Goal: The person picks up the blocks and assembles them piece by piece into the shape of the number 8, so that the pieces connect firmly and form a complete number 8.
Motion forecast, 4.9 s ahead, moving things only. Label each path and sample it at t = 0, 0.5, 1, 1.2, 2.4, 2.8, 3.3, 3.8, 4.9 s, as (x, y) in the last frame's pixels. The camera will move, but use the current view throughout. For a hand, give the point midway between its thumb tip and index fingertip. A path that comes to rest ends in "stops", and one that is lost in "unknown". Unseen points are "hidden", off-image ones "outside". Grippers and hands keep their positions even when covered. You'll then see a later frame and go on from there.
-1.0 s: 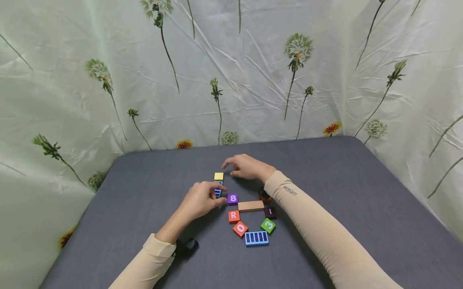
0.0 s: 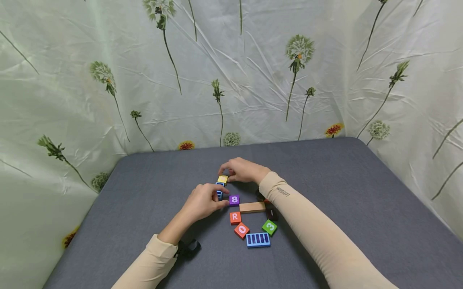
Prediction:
yellow square block: (223, 179) (226, 181) (232, 182) (235, 182) (238, 189) stops
right hand: (221, 179) (225, 181) (231, 182) (235, 183) (238, 190) (237, 191) (237, 191) (236, 191) (241, 181)

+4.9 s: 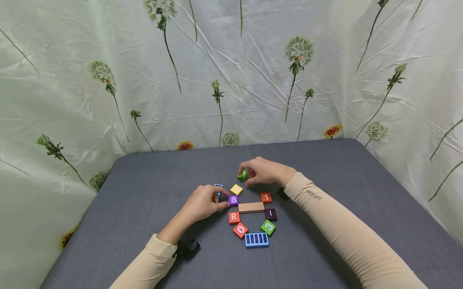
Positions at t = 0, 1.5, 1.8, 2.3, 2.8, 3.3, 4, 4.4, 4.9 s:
green square block with a white letter: (242, 175) (244, 176) (247, 176) (252, 181) (256, 185) (259, 187) stops
right hand: (240, 182) (242, 178) (245, 177) (251, 182) (255, 186) (257, 188) stops

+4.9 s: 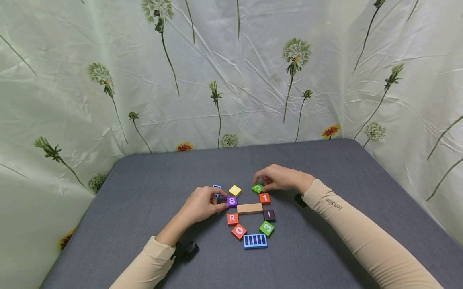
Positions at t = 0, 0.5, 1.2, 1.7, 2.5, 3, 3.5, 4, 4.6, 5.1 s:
blue ladder-patterned block: (216, 193) (216, 193) (216, 193) (216, 193) (216, 193) (214, 191) (213, 191) (213, 190) (215, 187) (218, 184)
right hand: (256, 190) (256, 191) (257, 188) (242, 181) (219, 186) (212, 190) (212, 191) (214, 189) (218, 186) (221, 182)

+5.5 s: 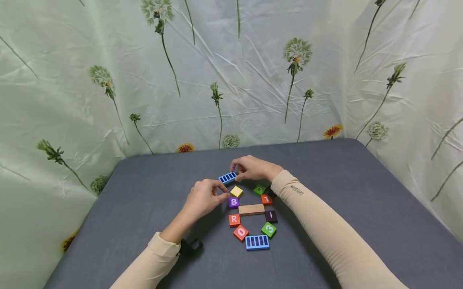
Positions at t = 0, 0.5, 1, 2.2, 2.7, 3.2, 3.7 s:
blue ladder-patterned block: (228, 177) (242, 173) (247, 177) (247, 182) (247, 184) (248, 184) hidden
right hand: (231, 178) (245, 173) (250, 176) (249, 181) stops

